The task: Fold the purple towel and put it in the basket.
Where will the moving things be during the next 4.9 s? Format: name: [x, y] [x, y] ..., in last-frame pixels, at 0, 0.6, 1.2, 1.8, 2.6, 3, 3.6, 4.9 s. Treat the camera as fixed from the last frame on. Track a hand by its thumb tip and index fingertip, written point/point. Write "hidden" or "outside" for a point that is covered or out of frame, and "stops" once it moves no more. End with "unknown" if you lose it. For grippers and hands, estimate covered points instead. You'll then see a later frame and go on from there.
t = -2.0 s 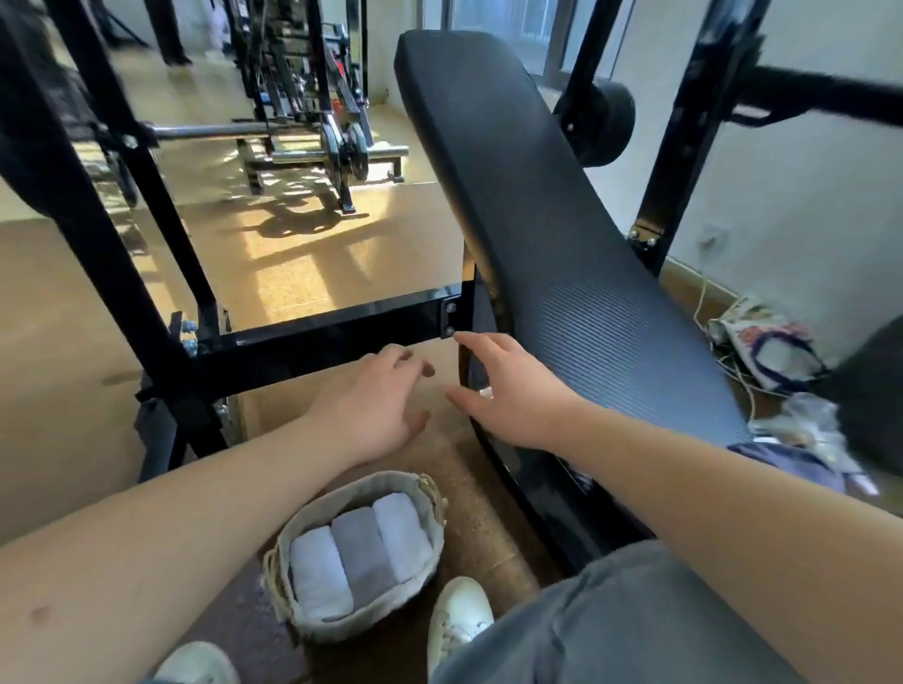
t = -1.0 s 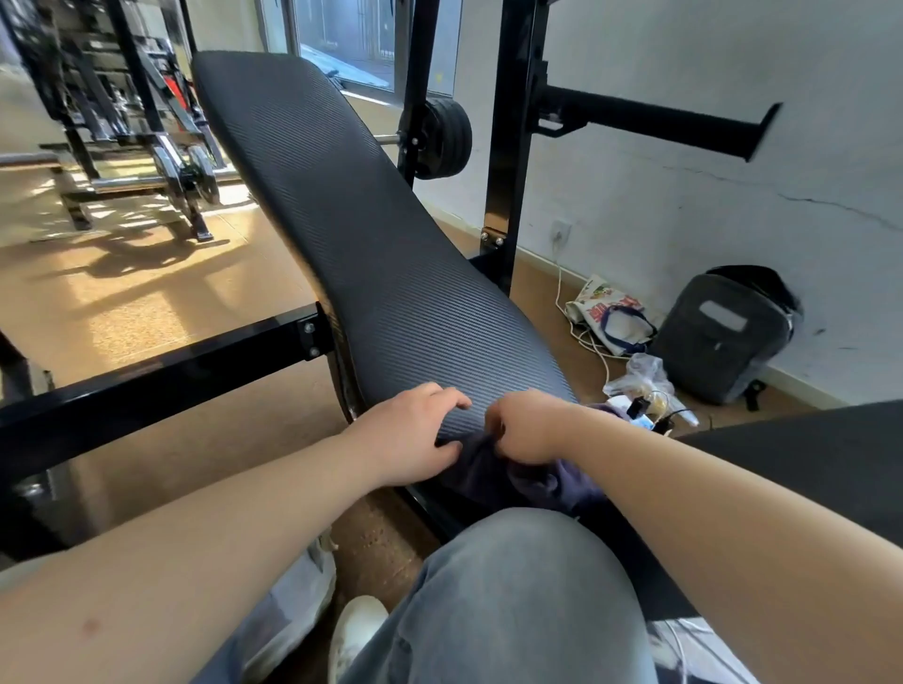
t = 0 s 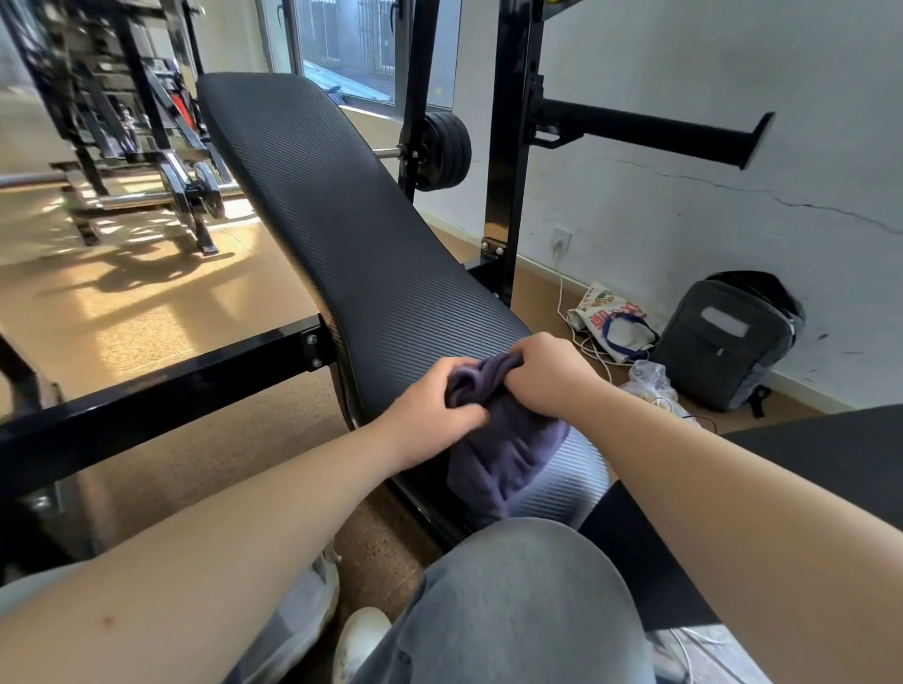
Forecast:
purple towel with lettering: [501, 434] [469, 427] [509, 424] [527, 430] [527, 417] [510, 443] [521, 429] [502, 391]
left hand: [489, 413]/[485, 372] [456, 356]/[434, 376] [467, 367]/[461, 369] [467, 377]/[466, 365] [483, 366]/[478, 371] [450, 358]/[449, 376] [476, 379]/[463, 358] [430, 325]/[423, 315]
right hand: [516, 368]/[510, 382] [497, 421]/[510, 413] [526, 367]/[491, 351] [500, 409]/[518, 407] [504, 336]/[496, 336] [505, 413]/[513, 408] [513, 350]/[525, 361] [538, 308]/[532, 290]

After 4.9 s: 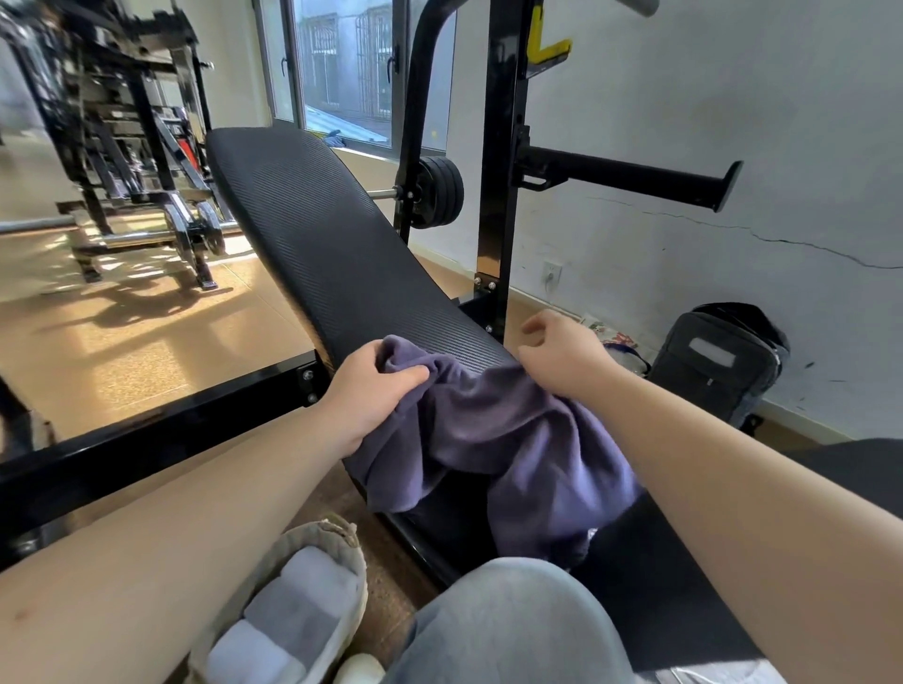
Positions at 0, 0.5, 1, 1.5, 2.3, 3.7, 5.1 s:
purple towel with lettering: [487, 437] [471, 462] [470, 456] [444, 420] [425, 323] [385, 303] [383, 308]
left hand: [423, 365]/[416, 355] [455, 387]/[440, 370] [443, 365]/[434, 359] [413, 319]/[392, 323] [271, 259]/[287, 261] [240, 216]/[239, 188] [461, 451]/[454, 380]
right hand: [526, 348]/[521, 329] [456, 358]/[448, 357] [432, 358]/[431, 338] [461, 294]/[467, 290] [439, 178]/[437, 179] [376, 213]/[392, 196] [465, 375]/[460, 384]

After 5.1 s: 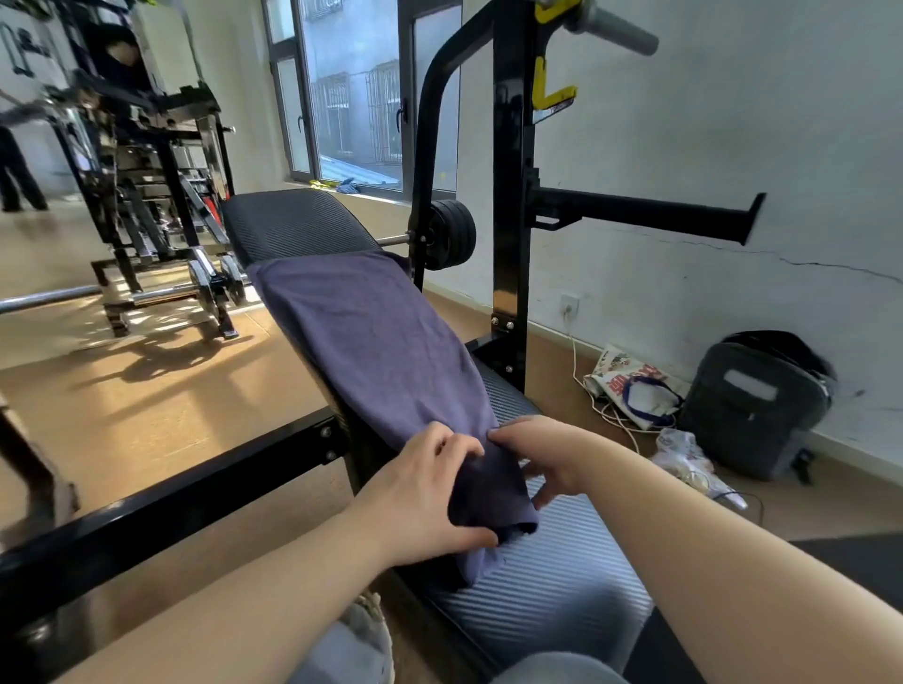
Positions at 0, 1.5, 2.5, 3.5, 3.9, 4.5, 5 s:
purple towel with lettering: [399, 374] [417, 398] [418, 398] [418, 411] [429, 420] [428, 426] [442, 441]
crumpled dark purple cloth: hidden [548, 549] [611, 599] stops
left hand: [491, 535]/[479, 450] [433, 493]/[435, 471] [440, 456]/[401, 463] [387, 454]/[394, 454] [417, 504]/[412, 445] [412, 514]/[395, 458] [408, 497]/[396, 468]
right hand: [490, 439]/[485, 449] [525, 452]/[479, 419] [506, 451]/[512, 418] [538, 436]/[538, 394] [552, 420]/[535, 416] [557, 464]/[537, 401] [566, 458]/[552, 412]

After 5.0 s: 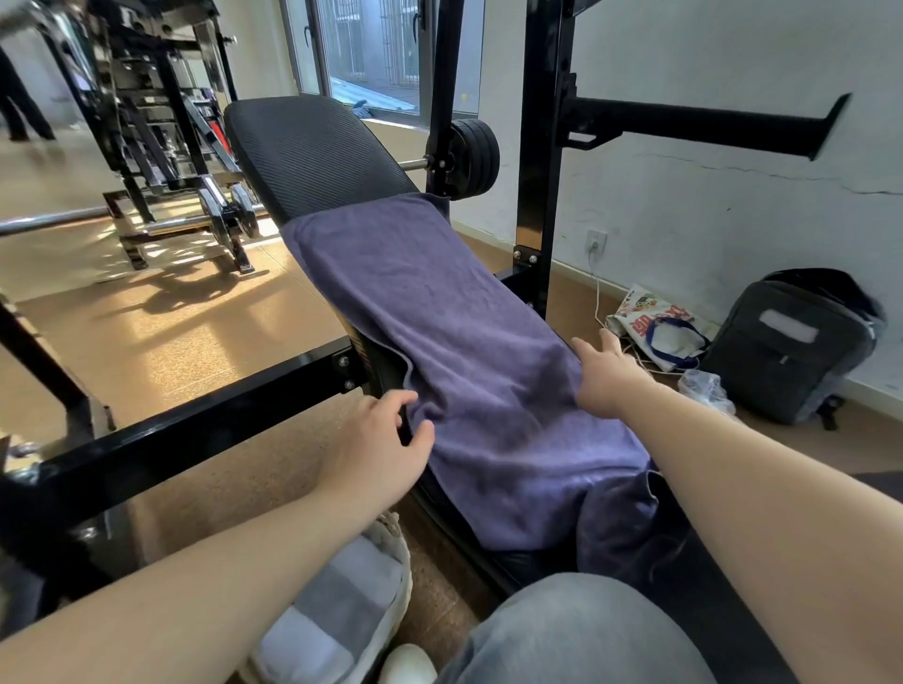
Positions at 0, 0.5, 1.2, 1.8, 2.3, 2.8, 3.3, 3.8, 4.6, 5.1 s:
purple towel with lettering: [463, 367] [458, 364] [447, 318] [414, 285] [397, 268] [395, 270] [412, 292] [408, 297] [417, 300] [409, 284]
left hand: [428, 419]/[415, 392] [387, 339]/[379, 323] [315, 249]/[306, 226] [279, 210]/[267, 182] [248, 186]/[249, 169] [267, 196]/[258, 164] [365, 262]/[375, 238] [446, 378]/[465, 370] [435, 439]/[451, 442] [434, 409]/[447, 398]
right hand: [591, 389]/[578, 343] [514, 342]/[506, 296] [436, 226]/[437, 213] [427, 186]/[421, 176] [374, 173]/[395, 155] [393, 169]/[408, 162] [449, 239]/[457, 222] [533, 332]/[531, 315] [589, 370]/[579, 357] [598, 342]/[562, 332]

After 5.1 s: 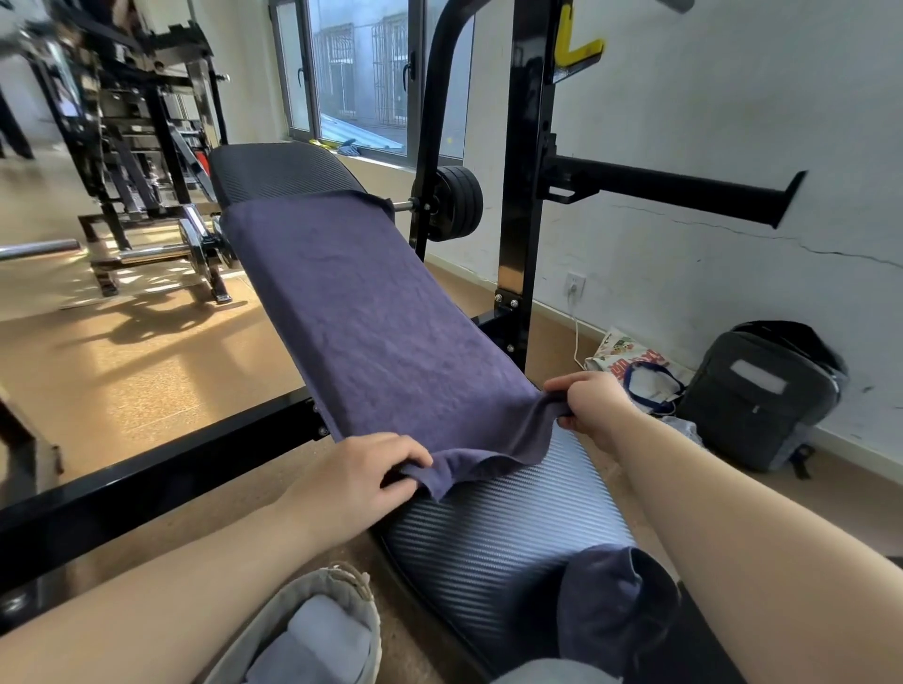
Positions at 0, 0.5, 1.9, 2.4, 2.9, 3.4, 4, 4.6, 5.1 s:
purple towel with lettering: [388, 346] [358, 318] [340, 287] [331, 273] [332, 277] [322, 256] [291, 224] [166, 390] [77, 495]
left hand: [411, 476]/[425, 464] [321, 341]/[320, 391] [220, 237]/[227, 232] [196, 193]/[204, 193] [233, 218]/[234, 217] [209, 182]/[211, 183] [138, 123]/[142, 118] outside outside
right hand: [579, 400]/[543, 389] [526, 360]/[513, 333] [419, 210]/[418, 205] [394, 187]/[394, 189] [367, 209]/[362, 208] [387, 178]/[384, 172] [428, 130]/[427, 123] [350, 228]/[347, 213] [274, 330]/[267, 327]

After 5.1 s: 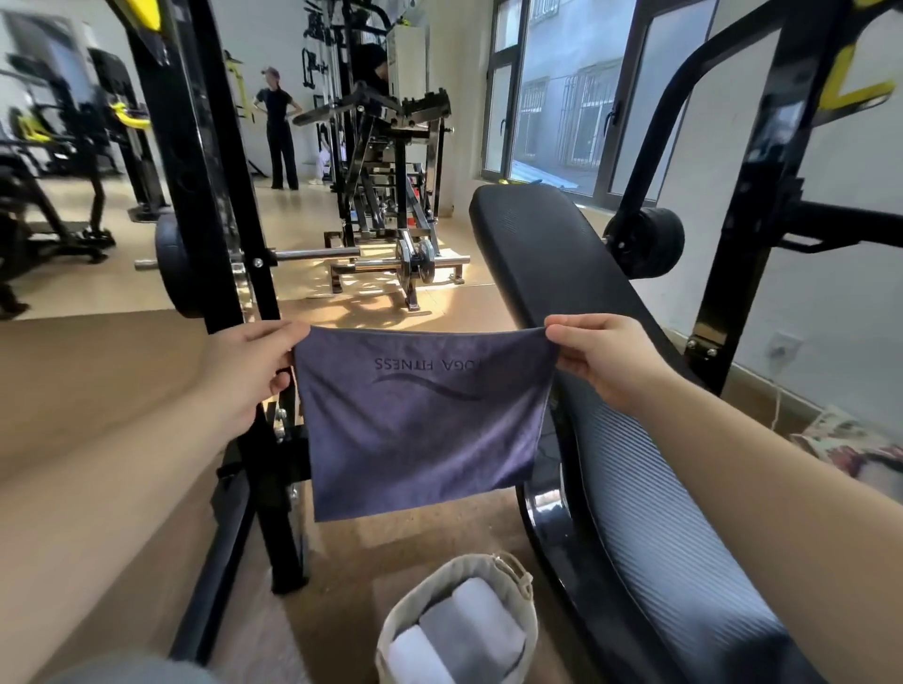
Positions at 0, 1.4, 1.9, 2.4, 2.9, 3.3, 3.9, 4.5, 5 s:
purple towel with lettering: [420, 416] [432, 498] [449, 507] [456, 503] [453, 526] [456, 510] [450, 525] [438, 509] [444, 489]
left hand: [304, 324]/[305, 327] [377, 425]/[380, 422] [444, 427]/[439, 421] [448, 430]/[445, 416] [432, 446]/[436, 422] [409, 450]/[417, 442] [401, 463]/[410, 457] [408, 454]/[412, 451] [417, 457]/[413, 455]
right hand: [547, 330]/[544, 326] [481, 424]/[474, 420] [453, 436]/[448, 431] [462, 429]/[449, 425] [447, 451]/[447, 440] [459, 453]/[454, 445] [478, 465]/[474, 465] [490, 460]/[485, 459] [486, 451]/[475, 440]

